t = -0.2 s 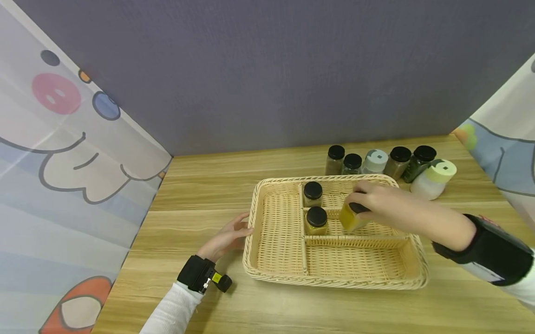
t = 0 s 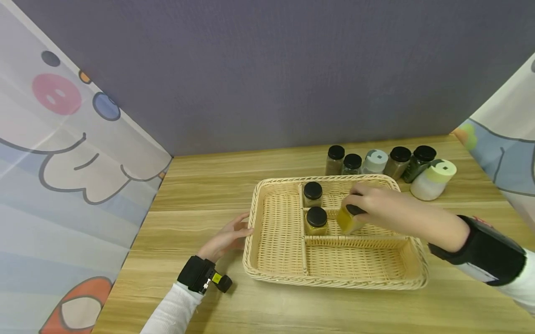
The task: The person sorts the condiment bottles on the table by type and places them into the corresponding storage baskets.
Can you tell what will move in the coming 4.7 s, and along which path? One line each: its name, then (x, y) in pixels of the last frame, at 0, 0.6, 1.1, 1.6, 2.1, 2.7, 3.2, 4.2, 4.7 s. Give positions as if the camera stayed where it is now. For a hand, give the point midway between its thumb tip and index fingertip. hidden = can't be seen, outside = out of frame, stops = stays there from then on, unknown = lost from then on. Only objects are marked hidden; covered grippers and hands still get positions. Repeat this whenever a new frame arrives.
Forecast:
yellow spice jar with black lid: (349, 217) (343, 219) stops
right hand: (351, 219) (343, 221) (339, 223) (338, 225) (337, 225) (337, 224) (335, 224) (335, 216) (344, 200)

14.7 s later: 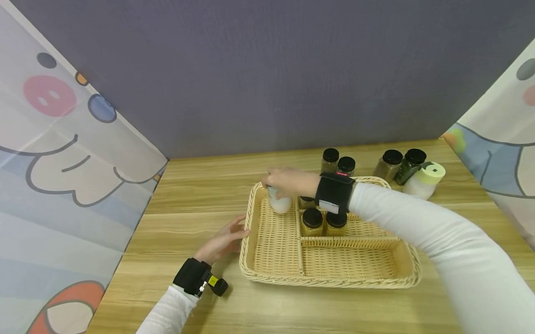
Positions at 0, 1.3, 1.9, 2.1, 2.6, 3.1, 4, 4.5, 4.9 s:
right hand: (269, 196) (275, 199) (276, 199) (275, 198) (272, 191) (279, 184) (302, 169) (316, 162) (327, 160)

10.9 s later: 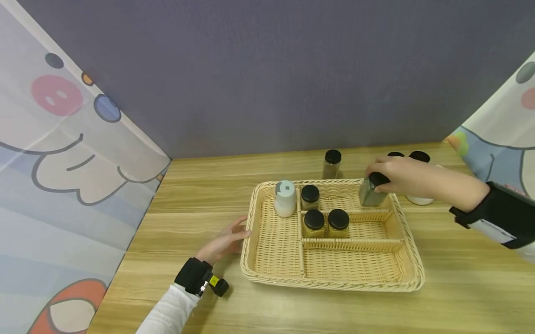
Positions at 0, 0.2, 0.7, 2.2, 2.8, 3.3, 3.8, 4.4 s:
gray-green spice jar with black lid: (374, 189) (374, 195) (378, 205) (355, 243) (337, 255) (325, 262) (318, 264) (314, 263)
right hand: (375, 187) (376, 192) (381, 204) (358, 249) (338, 261) (325, 270) (319, 272) (315, 269)

